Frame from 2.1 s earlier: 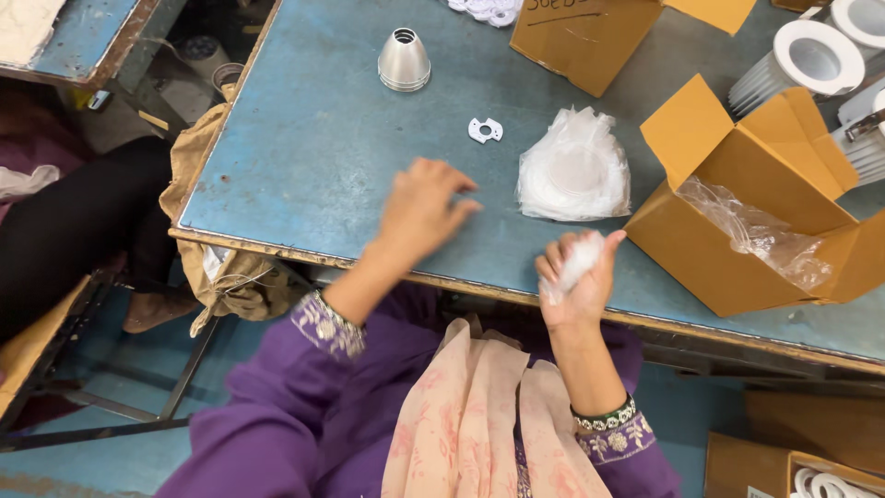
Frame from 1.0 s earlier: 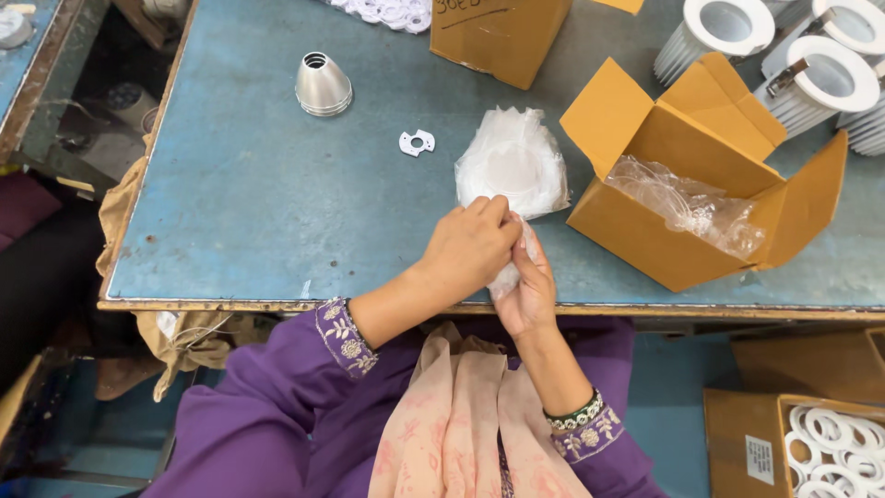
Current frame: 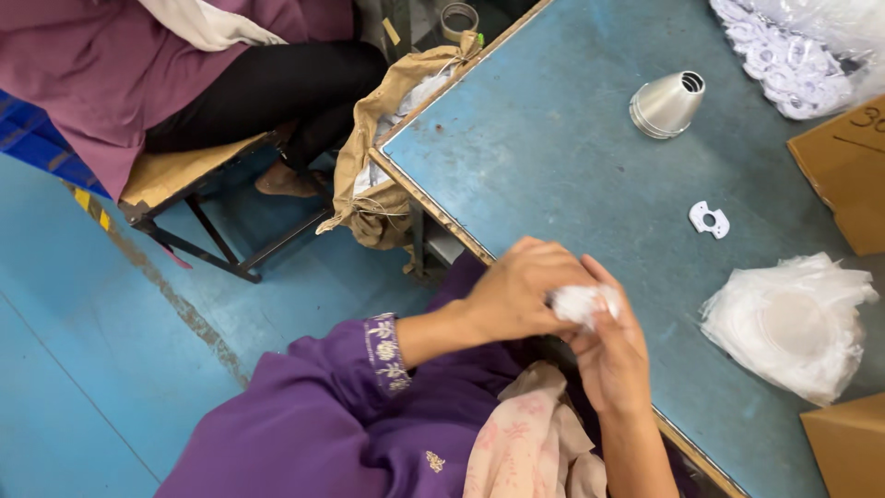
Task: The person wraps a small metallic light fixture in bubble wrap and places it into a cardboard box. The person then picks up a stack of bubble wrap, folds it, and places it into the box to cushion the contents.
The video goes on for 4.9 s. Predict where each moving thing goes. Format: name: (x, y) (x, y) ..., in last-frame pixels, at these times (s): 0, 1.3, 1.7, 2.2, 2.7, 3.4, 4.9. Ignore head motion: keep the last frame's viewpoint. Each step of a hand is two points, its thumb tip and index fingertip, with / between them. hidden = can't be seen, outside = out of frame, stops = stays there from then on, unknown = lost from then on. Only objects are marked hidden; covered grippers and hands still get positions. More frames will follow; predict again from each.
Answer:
stack of translucent plastic wrap bags: (788, 326) (788, 326) (788, 326) (788, 326) (788, 326) (785, 345) (799, 278)
clear round plastic lens: (794, 326) (794, 326) (794, 326) (794, 326) (800, 326) outside outside
left hand: (581, 318)/(592, 287) (458, 167)/(453, 161) (440, 165)/(436, 161) (382, 131)/(379, 127) (406, 103)/(407, 95) (838, 350)/(861, 313) (813, 280)/(812, 277)
right hand: (602, 303)/(587, 260) (569, 279)/(563, 259) (584, 284)/(576, 268) (598, 296)/(596, 280) (752, 339)/(838, 304) outside (785, 339)/(865, 326)

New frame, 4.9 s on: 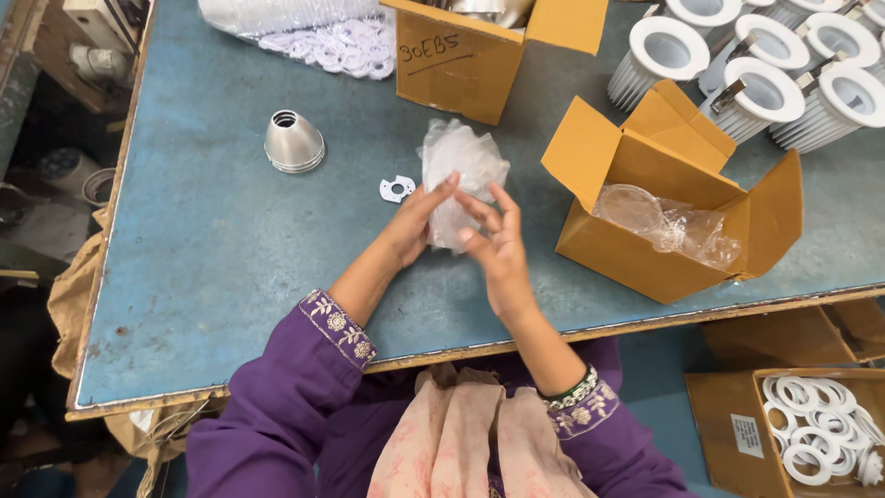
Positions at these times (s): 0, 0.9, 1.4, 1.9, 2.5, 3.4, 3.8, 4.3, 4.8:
stack of translucent plastic wrap bags: (460, 177) (491, 234) (493, 246) (488, 224) (481, 207) (520, 293) (489, 303) (480, 322) (495, 313)
left hand: (451, 182)/(461, 173) (474, 226)/(476, 193) (482, 241)/(481, 191) (471, 195)/(474, 197) (464, 175)/(466, 183) (491, 306)/(495, 304) (485, 325)/(504, 320) (448, 354)/(451, 358) (468, 331)/(476, 321)
right hand: (464, 235)/(493, 186) (530, 224)/(531, 215) (516, 238)/(520, 198) (523, 226)/(531, 188) (517, 215)/(518, 216) (522, 277)/(534, 278) (498, 320)/(509, 317) (496, 354)/(502, 353) (506, 337)/(509, 320)

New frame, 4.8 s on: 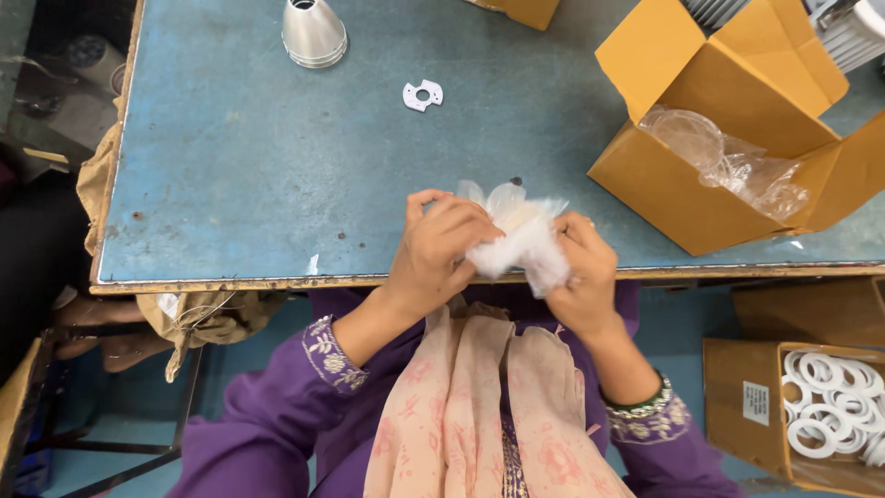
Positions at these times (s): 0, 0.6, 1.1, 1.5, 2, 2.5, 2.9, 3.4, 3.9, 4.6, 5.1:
stack of translucent plastic wrap bags: (517, 238) (522, 270) (508, 301) (510, 287) (515, 242) (506, 191) (508, 187) (502, 193) (502, 196) (483, 194) (457, 196)
left hand: (486, 247)/(496, 236) (504, 272)/(500, 272) (483, 281)/(500, 270) (488, 275)/(500, 247) (495, 236)/(506, 226) (504, 167)/(505, 137) (500, 186)/(498, 170) (481, 170)/(477, 170) (491, 175)/(491, 162) (459, 169)/(453, 164) (438, 163)/(418, 163)
right hand: (526, 259)/(531, 241) (542, 282)/(531, 268) (560, 305)/(540, 283) (550, 292)/(536, 271) (552, 240)/(537, 215) (532, 171)/(526, 153) (523, 175)/(518, 154) (522, 182)/(512, 155) (523, 177)/(510, 161) (492, 183)/(488, 185) (473, 186)/(469, 190)

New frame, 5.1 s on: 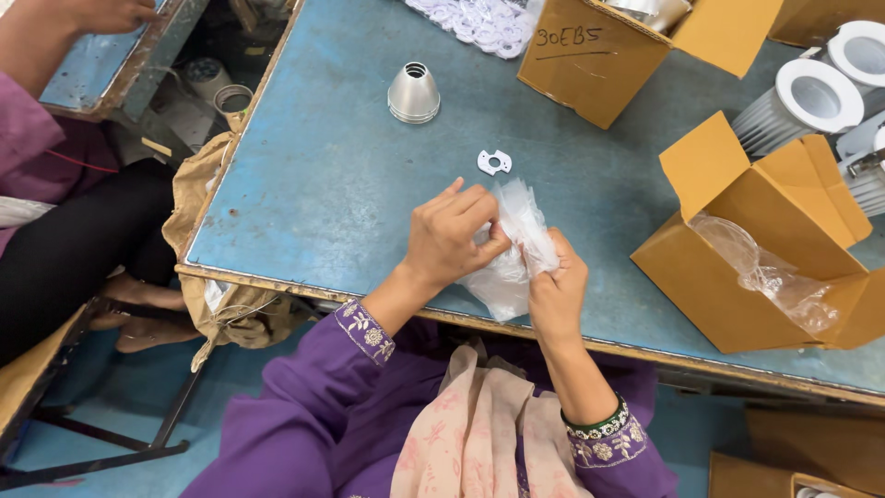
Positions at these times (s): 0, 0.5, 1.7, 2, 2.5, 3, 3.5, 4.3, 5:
stack of translucent plastic wrap bags: (512, 253) (510, 254) (528, 255) (525, 241) (525, 238) (528, 239) (529, 242) (536, 232) (555, 226)
left hand: (502, 221)/(487, 219) (500, 223)/(495, 215) (515, 244)/(513, 224) (509, 231)/(497, 224) (510, 236)/(494, 230) (512, 233)/(505, 231) (512, 243)/(507, 235) (137, 228)/(135, 228) (122, 213)/(102, 214)
right hand: (525, 247)/(522, 250) (528, 244)/(523, 244) (527, 246)/(528, 228) (524, 243)/(529, 224) (523, 241)/(529, 227) (527, 237)/(529, 226) (532, 233)/(529, 218) (563, 211)/(560, 186) (582, 208)/(583, 190)

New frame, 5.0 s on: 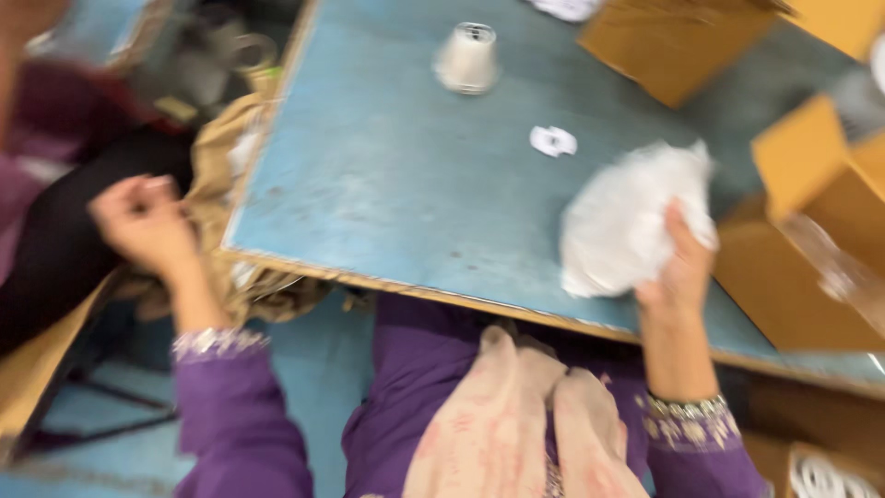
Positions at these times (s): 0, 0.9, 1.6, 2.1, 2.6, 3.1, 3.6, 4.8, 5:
stack of translucent plastic wrap bags: (633, 219) (747, 259) (774, 264) (772, 213) (825, 211) (793, 205) (767, 175) (817, 139) (823, 142)
small open cardboard box: (816, 256) (816, 256) (816, 256) (851, 268) (751, 259) stops
left hand: (157, 176)/(136, 177) (649, 309)/(630, 244) (725, 299)/(697, 257) (718, 202)/(700, 169) (786, 190)/(788, 135) (781, 174)/(773, 135) (733, 126)/(724, 112) (727, 117)/(704, 94) (744, 129)/(712, 89)
right hand: (672, 202)/(669, 181) (819, 266)/(794, 232) (833, 286)/(825, 247) (807, 296)/(838, 290) outside (834, 217)/(840, 189) (856, 200)/(865, 176) (728, 255)/(751, 238) (690, 264)/(709, 241)

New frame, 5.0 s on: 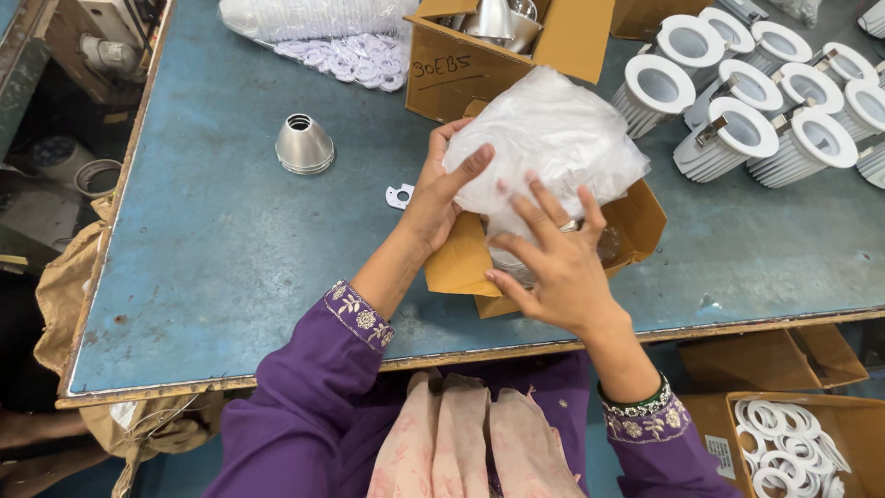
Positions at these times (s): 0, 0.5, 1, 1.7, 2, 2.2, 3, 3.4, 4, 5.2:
stack of translucent plastic wrap bags: (546, 149) (553, 155) (556, 177) (578, 185) (587, 194) (590, 197) (575, 241) (578, 240) (596, 230) (641, 237)
single clear plastic bag: hidden hidden hidden (519, 232) (515, 228) (503, 217) (510, 209) (535, 172) (564, 152) (574, 150)
left hand: (486, 153)/(472, 123) (498, 163)/(475, 126) (508, 174)/(502, 132) (515, 184)/(523, 181) (498, 169)/(506, 168) (482, 159)/(492, 152) (487, 132)/(498, 125) (491, 127)/(503, 103) (519, 135)/(516, 128) (515, 41)/(506, 57)
right hand: (489, 272)/(498, 248) (486, 272)/(489, 264) (630, 158)/(649, 130) (601, 136)/(598, 137) (606, 144)/(603, 143) (608, 147)/(603, 144) (556, 189)/(550, 173) (566, 188)/(555, 174) (627, 170)/(613, 159) (674, 156)/(649, 160)

